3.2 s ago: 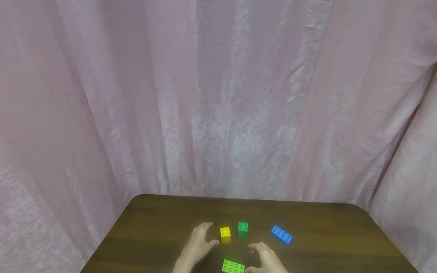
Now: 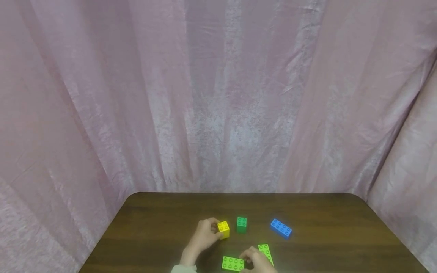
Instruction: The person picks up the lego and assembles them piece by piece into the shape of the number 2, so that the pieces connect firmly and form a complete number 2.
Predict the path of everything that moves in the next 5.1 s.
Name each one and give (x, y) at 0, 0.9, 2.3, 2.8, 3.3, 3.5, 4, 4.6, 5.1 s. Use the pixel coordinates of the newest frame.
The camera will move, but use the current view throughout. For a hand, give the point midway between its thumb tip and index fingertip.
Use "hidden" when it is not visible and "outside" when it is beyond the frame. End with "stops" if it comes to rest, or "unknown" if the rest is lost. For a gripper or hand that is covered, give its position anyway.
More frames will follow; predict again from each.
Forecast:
yellow square lego brick: (223, 229) (223, 244) (231, 264) (234, 271) (236, 272) (236, 272) outside outside outside
lime green long lego brick: (233, 264) (234, 266) outside outside outside outside outside outside outside
left hand: (220, 228) (219, 245) (228, 266) (231, 272) outside outside outside outside outside
right hand: (238, 264) (239, 266) outside unknown

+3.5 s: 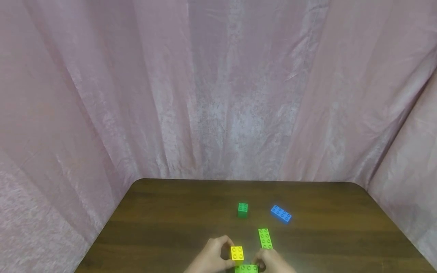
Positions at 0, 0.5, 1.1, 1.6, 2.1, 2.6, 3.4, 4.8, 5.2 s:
yellow square lego brick: (237, 255) (239, 256) (242, 260) (244, 263) (244, 264) (244, 264) (241, 264) (242, 267) (242, 267)
left hand: (234, 256) (236, 258) (238, 262) (239, 264) (240, 265) (243, 267) (240, 267) outside outside

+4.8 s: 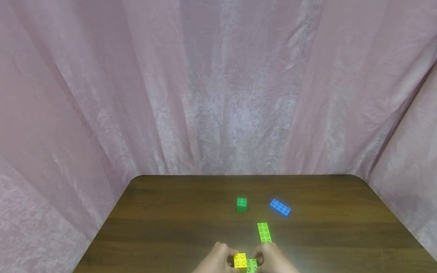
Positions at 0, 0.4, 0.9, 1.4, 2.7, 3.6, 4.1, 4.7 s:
left hand: (243, 270) (244, 269) (242, 269) (238, 264) (239, 265) (239, 237) (247, 230) (254, 221)

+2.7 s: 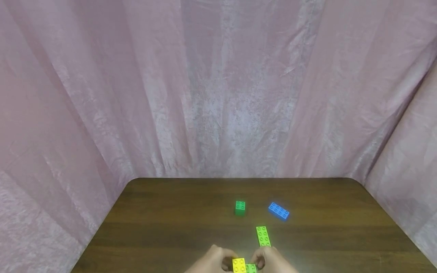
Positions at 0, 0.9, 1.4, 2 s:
left hand: (238, 270) (238, 241) (246, 234) (254, 224)

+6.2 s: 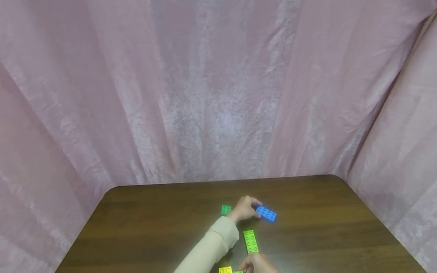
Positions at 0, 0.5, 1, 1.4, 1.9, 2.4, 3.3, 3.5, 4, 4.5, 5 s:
blue long lego brick: (266, 214) (266, 213) (265, 210) (269, 204) (272, 207) (272, 221) (247, 243) (243, 247) (236, 258) (233, 262) (234, 267)
left hand: (259, 210) (258, 209) (257, 207) (261, 202) (264, 205) (263, 218) (240, 242) (236, 246) (229, 259) (226, 263) (226, 268)

